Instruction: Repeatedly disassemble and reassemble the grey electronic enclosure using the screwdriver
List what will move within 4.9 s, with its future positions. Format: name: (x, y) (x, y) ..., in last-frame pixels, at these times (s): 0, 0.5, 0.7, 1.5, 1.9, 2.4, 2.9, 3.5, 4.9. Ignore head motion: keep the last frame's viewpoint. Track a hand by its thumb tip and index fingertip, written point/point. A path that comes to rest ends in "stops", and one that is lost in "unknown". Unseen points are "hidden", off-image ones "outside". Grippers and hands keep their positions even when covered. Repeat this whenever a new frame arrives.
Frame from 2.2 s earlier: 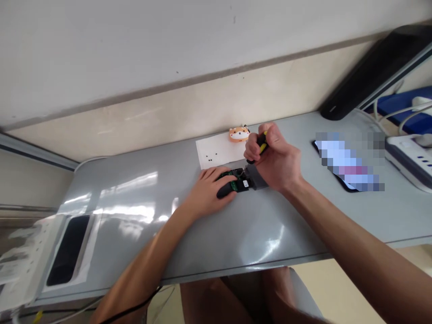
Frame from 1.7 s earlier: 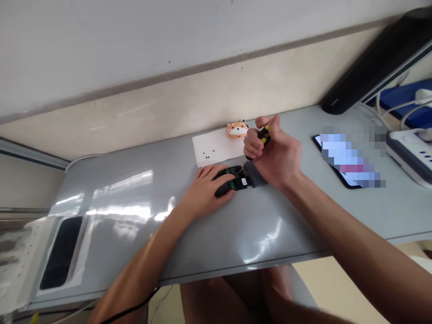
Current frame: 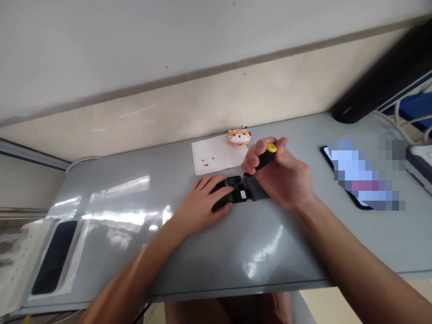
right hand: (277, 129)/(261, 154) (281, 130)/(263, 150) (289, 130)/(267, 158) (285, 135)/(270, 154) (296, 124)/(270, 150) (303, 122)/(264, 158) (285, 132)/(263, 154) (280, 141)/(259, 162) (286, 137)/(261, 157)

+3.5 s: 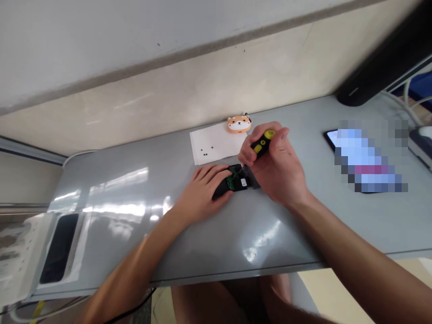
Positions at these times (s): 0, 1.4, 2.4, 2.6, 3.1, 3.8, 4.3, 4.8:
black and yellow screwdriver: (259, 148) (263, 146) (263, 145) (267, 145) (263, 150) (270, 144) (297, 126) (292, 134)
left hand: (229, 190)/(233, 175) (230, 190)/(234, 180) (229, 190)/(231, 179) (229, 189)/(231, 179) (229, 190)/(233, 178) (229, 189)/(231, 175) (216, 169)/(216, 173) (236, 146)/(238, 143)
right hand: (284, 119)/(259, 146) (290, 116)/(262, 140) (300, 110)/(264, 140) (301, 112)/(264, 140) (294, 117)/(260, 146) (317, 104)/(269, 138) (348, 85)/(303, 116) (311, 98)/(295, 130)

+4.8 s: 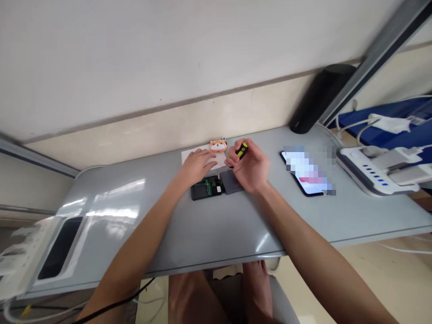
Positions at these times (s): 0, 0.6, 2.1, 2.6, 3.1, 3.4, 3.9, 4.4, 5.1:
black and yellow screwdriver: (240, 153) (243, 155) (238, 162) (242, 160) (267, 159) (255, 159) (254, 159) (256, 157) (266, 163)
green circuit board: (213, 186) (214, 182) (219, 212) stops
grey enclosure base tray: (206, 188) (210, 183) (214, 188) (211, 186) (207, 187) (207, 187) (207, 187) (211, 188) (193, 192)
left hand: (216, 163)/(219, 161) (220, 192)/(217, 164) (216, 189)/(218, 186) (213, 189)/(216, 190) (206, 173)/(209, 176) (213, 157)/(214, 161) (216, 163)/(220, 157) (219, 189)/(228, 179) (182, 195)/(185, 189)
right hand: (246, 133)/(241, 151) (251, 134)/(246, 153) (246, 140)/(243, 155) (252, 139)/(248, 152) (289, 137)/(277, 150) (274, 137)/(261, 149) (273, 140)/(261, 151) (277, 138)/(265, 149) (286, 140)/(272, 152)

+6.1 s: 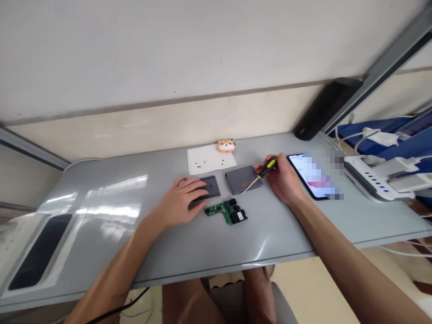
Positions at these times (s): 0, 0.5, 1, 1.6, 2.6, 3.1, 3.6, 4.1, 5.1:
left hand: (205, 201)/(209, 197) (202, 199)/(212, 194) (185, 178)/(192, 172) (186, 180)/(193, 174) (194, 188)/(194, 182) (213, 211)/(217, 207) (200, 192)/(201, 189) (180, 176)/(168, 191) (183, 178)/(189, 173)
right hand: (282, 148)/(265, 161) (276, 153)/(264, 165) (277, 153)/(264, 165) (272, 155)/(262, 168) (274, 154)/(261, 167) (273, 154)/(262, 167) (275, 152)/(264, 165) stops

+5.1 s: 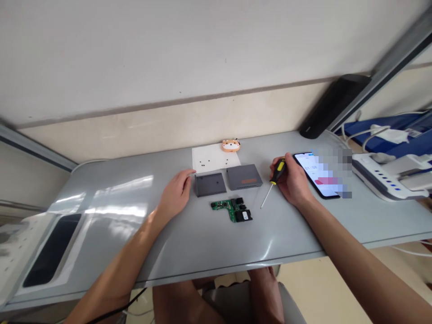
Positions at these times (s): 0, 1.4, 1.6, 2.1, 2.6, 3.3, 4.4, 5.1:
black and yellow screwdriver: (275, 176) (279, 171) (288, 179) (291, 182) (274, 171) (273, 165) (259, 174) (263, 177)
left hand: (189, 177)/(195, 172) (195, 181)/(201, 181) (194, 181)/(200, 182) (194, 181)/(201, 184) (193, 182)/(200, 184) (193, 181)/(201, 182) (191, 178)/(196, 174) (192, 181)/(200, 182)
right hand: (285, 150)/(274, 165) (289, 149)/(279, 161) (286, 152)/(288, 167) (284, 161)/(294, 173) (293, 153)/(273, 169) (258, 172)/(264, 166) (255, 180)/(251, 178) (257, 181)/(255, 182)

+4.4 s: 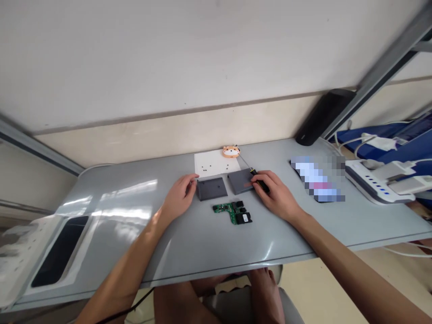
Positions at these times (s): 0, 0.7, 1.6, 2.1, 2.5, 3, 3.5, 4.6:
black and yellow screwdriver: (259, 179) (262, 182) (263, 179) (267, 181) (267, 182) (266, 183) (269, 195) (226, 192)
green circuit board: (235, 212) (235, 212) (235, 212) (235, 212) (235, 212) (235, 212) (235, 212) (213, 187)
left hand: (194, 182)/(199, 178) (195, 186)/(202, 187) (194, 186)/(203, 188) (191, 181)/(195, 180) (191, 181)/(195, 181) (190, 195)/(190, 201) (189, 190)/(195, 190) (195, 187)/(199, 184)
right hand: (254, 184)/(251, 183) (256, 185)/(254, 186) (260, 186)/(256, 186) (263, 185)/(259, 186) (263, 186)/(260, 187) (264, 187)/(260, 183) (266, 197)/(262, 192) (224, 195)/(220, 191)

